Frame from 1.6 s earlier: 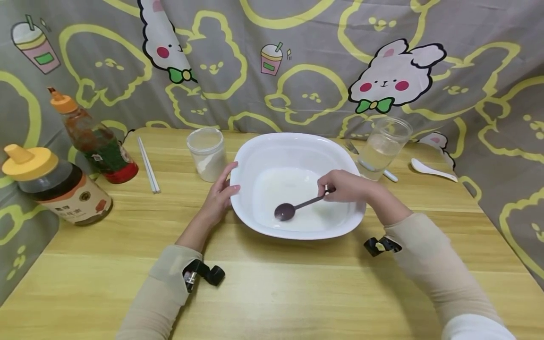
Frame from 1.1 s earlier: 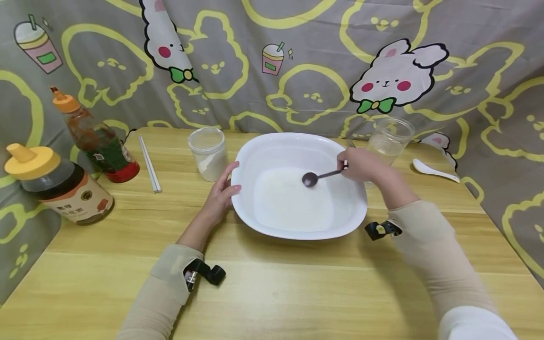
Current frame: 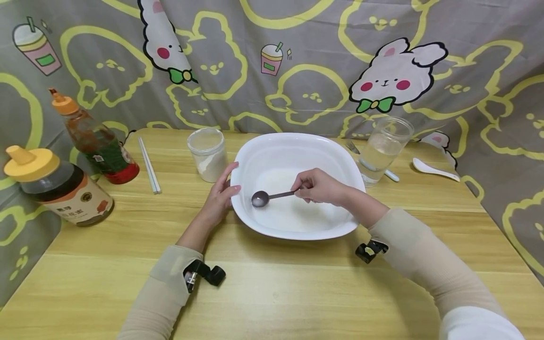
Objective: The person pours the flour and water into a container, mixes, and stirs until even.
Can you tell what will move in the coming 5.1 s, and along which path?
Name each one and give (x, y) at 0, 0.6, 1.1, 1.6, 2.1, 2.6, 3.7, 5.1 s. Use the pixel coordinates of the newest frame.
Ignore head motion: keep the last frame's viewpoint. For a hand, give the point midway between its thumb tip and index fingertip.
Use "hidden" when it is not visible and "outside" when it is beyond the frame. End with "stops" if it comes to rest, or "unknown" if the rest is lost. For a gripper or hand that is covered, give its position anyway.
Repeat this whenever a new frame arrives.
dark brown long-handled spoon: (279, 195) (294, 213) (299, 181) (303, 212) (312, 191) (317, 197) (319, 187) (299, 184)
right hand: (295, 194) (312, 207) (316, 182) (322, 202) (337, 188) (339, 190) (341, 184) (319, 184)

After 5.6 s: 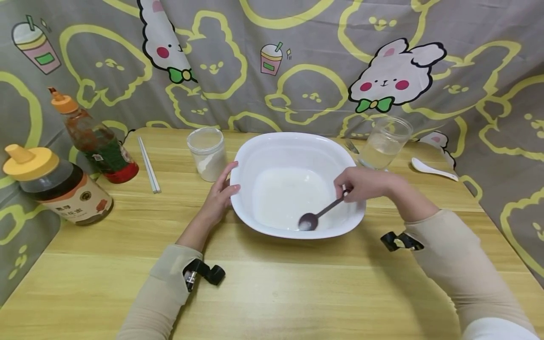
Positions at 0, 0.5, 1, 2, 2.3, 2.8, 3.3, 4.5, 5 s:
dark brown long-handled spoon: (326, 210) (319, 171) (285, 195) (303, 171) (288, 185) (324, 197) (310, 171) (304, 171) (316, 209)
right hand: (345, 200) (337, 172) (307, 194) (321, 174) (307, 186) (343, 190) (326, 173) (321, 174) (336, 199)

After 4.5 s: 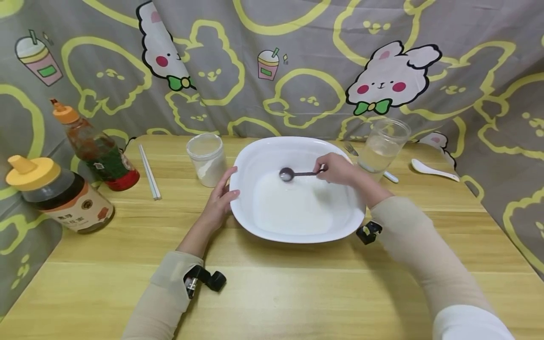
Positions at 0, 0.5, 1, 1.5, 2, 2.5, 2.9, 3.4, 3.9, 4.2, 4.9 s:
dark brown long-handled spoon: (303, 174) (315, 212) (317, 176) (306, 206) (327, 182) (293, 195) (336, 196) (295, 180) (329, 208) (330, 181) (302, 209)
right hand: (319, 177) (335, 202) (335, 176) (328, 199) (346, 179) (315, 193) (354, 190) (314, 183) (348, 199) (348, 178) (322, 203)

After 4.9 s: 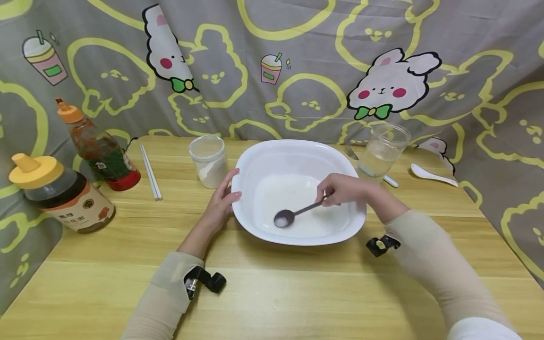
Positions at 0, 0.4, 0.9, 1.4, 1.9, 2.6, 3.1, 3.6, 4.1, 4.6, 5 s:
dark brown long-handled spoon: (303, 211) (341, 190) (299, 177) (293, 214) (333, 197) (292, 202) (321, 186) (288, 204) (334, 194) (301, 182) (302, 213)
right hand: (323, 205) (358, 185) (315, 180) (314, 210) (350, 191) (311, 201) (338, 185) (308, 201) (352, 193) (318, 184) (322, 207)

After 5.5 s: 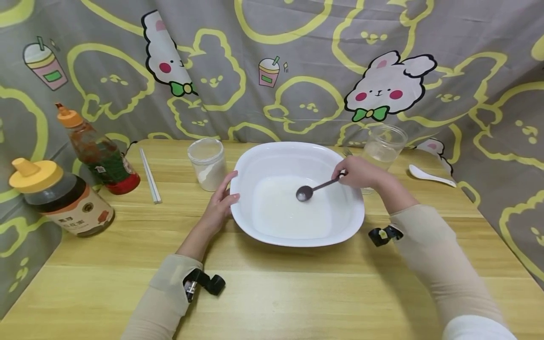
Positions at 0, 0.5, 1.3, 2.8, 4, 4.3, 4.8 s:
dark brown long-handled spoon: (320, 186) (292, 209) (291, 193) (300, 212) (296, 206) (328, 197) (295, 189)
right hand: (338, 182) (312, 202) (310, 190) (319, 206) (316, 200) (346, 191) (315, 186)

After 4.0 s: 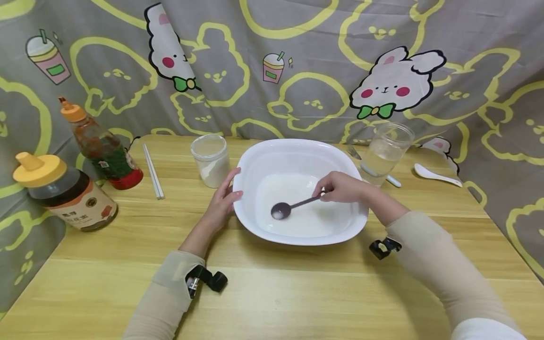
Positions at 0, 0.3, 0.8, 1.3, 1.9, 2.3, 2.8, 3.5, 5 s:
dark brown long-handled spoon: (299, 204) (332, 196) (299, 187) (327, 190) (293, 190) (324, 190) (296, 185) (323, 180) (304, 192)
right hand: (320, 198) (350, 190) (319, 184) (345, 186) (313, 188) (341, 187) (316, 184) (340, 181) (323, 186)

